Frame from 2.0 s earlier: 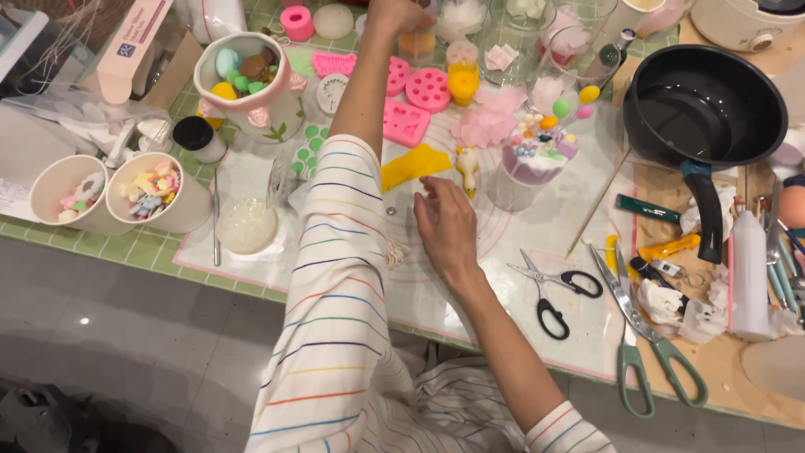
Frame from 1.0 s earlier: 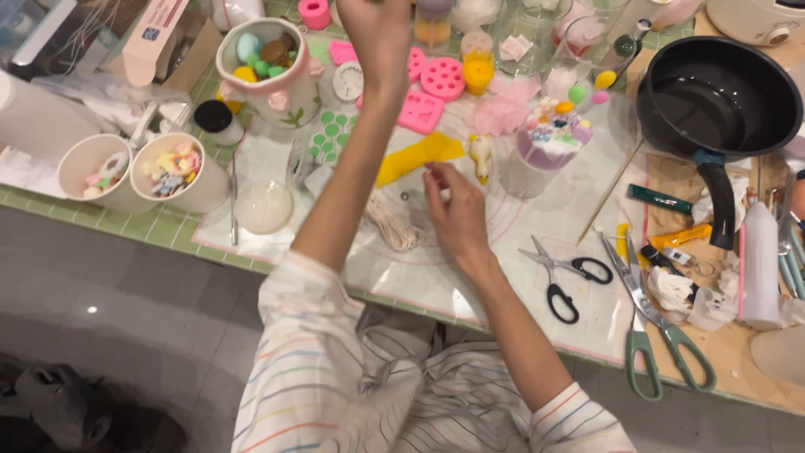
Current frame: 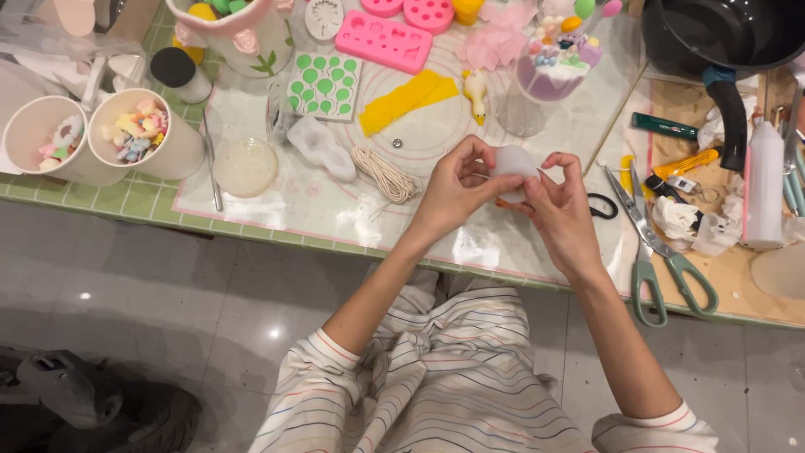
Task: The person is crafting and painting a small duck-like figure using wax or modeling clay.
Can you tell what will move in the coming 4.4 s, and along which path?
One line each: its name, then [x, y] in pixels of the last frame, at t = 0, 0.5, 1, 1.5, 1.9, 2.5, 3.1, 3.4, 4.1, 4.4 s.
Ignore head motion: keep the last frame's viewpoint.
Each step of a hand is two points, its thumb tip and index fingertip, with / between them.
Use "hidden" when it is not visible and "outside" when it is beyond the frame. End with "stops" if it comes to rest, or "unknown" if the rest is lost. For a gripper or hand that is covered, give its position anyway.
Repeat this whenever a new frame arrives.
translucent white cylindrical silicone mold: [513, 172] [518, 187] [523, 190] [521, 195] [522, 175] [517, 185] [510, 197] [519, 202] [512, 190] [505, 191]
small gray-brown wax figure: hidden hidden [523, 194] [518, 196] hidden hidden [511, 203] [509, 205] [505, 209] [503, 211]
left hand: [512, 184]/[489, 165] [514, 194]/[495, 175] [514, 179]/[497, 169] [511, 179]/[516, 162] [523, 191]/[519, 149] [516, 208]/[524, 167] [496, 187]/[509, 156] [505, 196]/[514, 171] [492, 207]/[503, 172] [484, 203]/[500, 182]
right hand: [531, 179]/[539, 166] [528, 202]/[541, 183] [543, 192]/[542, 187] [533, 202]/[536, 180] [540, 188]/[538, 154] [537, 185]/[528, 161] [528, 205]/[520, 175] [532, 218]/[525, 182] [529, 205]/[519, 176] [524, 200]/[508, 178]

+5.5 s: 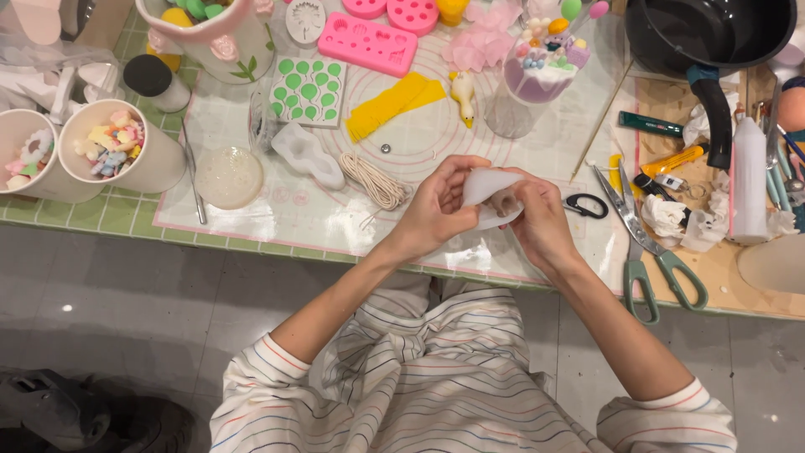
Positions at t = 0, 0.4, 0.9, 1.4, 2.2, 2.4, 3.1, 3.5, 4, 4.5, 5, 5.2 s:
translucent white cylindrical silicone mold: [491, 195] [483, 183] [478, 203] [475, 208] [466, 171] [473, 158] [466, 181] [459, 177] [437, 134] [432, 118] [434, 110] [435, 95]
small gray-brown wax figure: [506, 203] [493, 208] [478, 216] [477, 216] hidden hidden hidden hidden hidden hidden hidden hidden
left hand: [478, 213]/[487, 166] [463, 190]/[460, 160] [456, 214]/[463, 186] [454, 223]/[455, 191] [449, 185]/[447, 140] [464, 190]/[458, 131] [464, 202]/[448, 162] [461, 203]/[445, 173] [445, 144]/[422, 135] [433, 126]/[415, 117] [433, 107]/[411, 107] [435, 84]/[419, 87]
right hand: [513, 187]/[490, 176] [501, 201]/[489, 166] [493, 221]/[473, 184] [493, 207]/[471, 191] [465, 208]/[482, 128] [473, 193]/[483, 132] [471, 208]/[486, 161] [458, 204]/[472, 171] [445, 150]/[458, 142] [436, 133]/[445, 126] [440, 116]/[445, 113] [450, 91]/[450, 97]

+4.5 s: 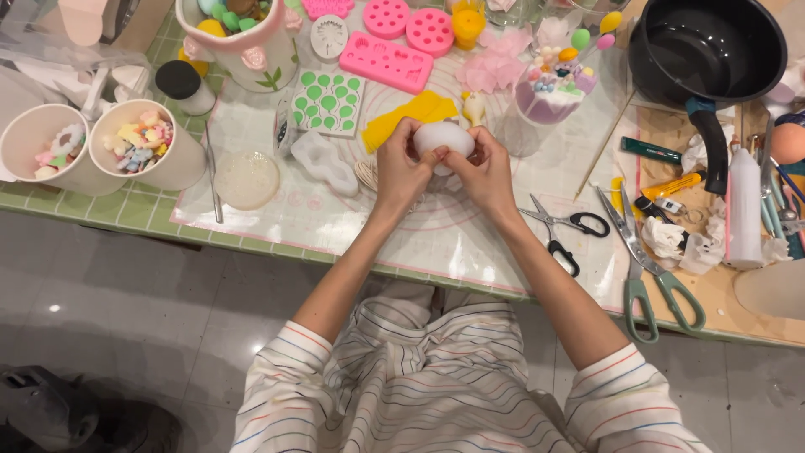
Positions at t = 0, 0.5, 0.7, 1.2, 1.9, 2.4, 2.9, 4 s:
translucent white cylindrical silicone mold: [443, 140] [445, 133] [448, 119] [442, 109] [429, 93] [435, 94] [376, 71] [389, 72]
small gray-brown wax figure: hidden hidden hidden hidden hidden hidden [437, 119] [505, 168]
left hand: [444, 148]/[427, 138] [445, 130]/[424, 128] [448, 108]/[433, 110] [446, 105]/[431, 106] [428, 91]/[411, 89] [429, 97]/[428, 82] [371, 79]/[368, 51] [376, 64]/[371, 56]
right hand: [446, 155]/[455, 148] [450, 139]/[455, 136] [462, 116]/[462, 121] [448, 110]/[452, 120] [431, 94]/[441, 106] [441, 102]/[432, 79] [453, 142]/[428, 123] [531, 154]/[500, 144]

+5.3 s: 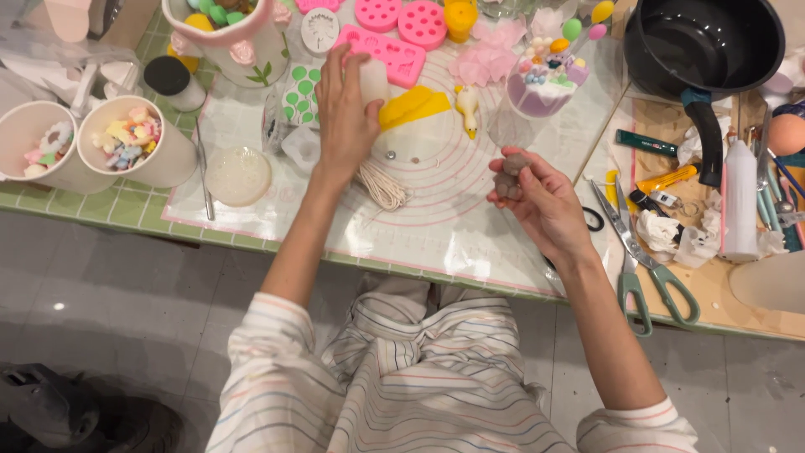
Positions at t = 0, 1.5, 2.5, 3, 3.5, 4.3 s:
small gray-brown wax figure: [509, 176] [531, 180] [550, 186] [620, 210] [625, 217] [622, 226]
left hand: [379, 104]/[368, 56] [524, 167]/[529, 159] [548, 164]/[551, 159] [760, 54]/[751, 48] [669, 51]/[667, 41] [642, 50]/[645, 45]
right hand: [529, 169]/[504, 152] [543, 188]/[535, 161] [561, 192]/[556, 169] [625, 217]/[629, 194] [635, 224]/[634, 203] [632, 231]/[628, 211]

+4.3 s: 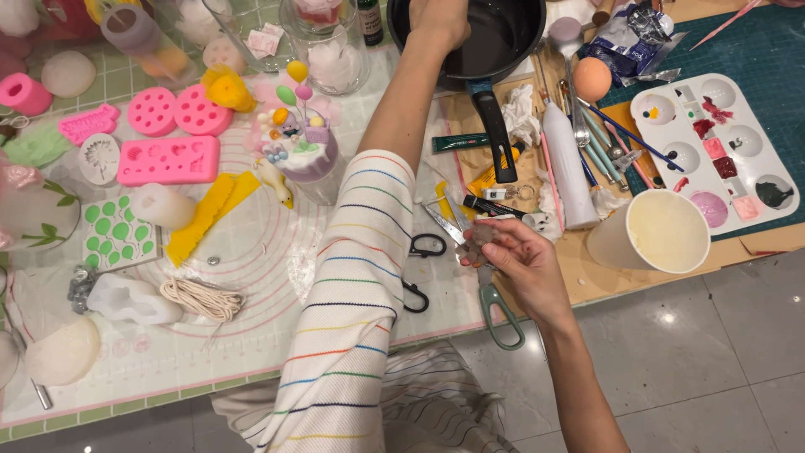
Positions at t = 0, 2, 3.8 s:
small gray-brown wax figure: [478, 243] [481, 239] [493, 205]
right hand: [488, 245]/[479, 224] [492, 241]/[482, 220] [504, 213]/[496, 182]

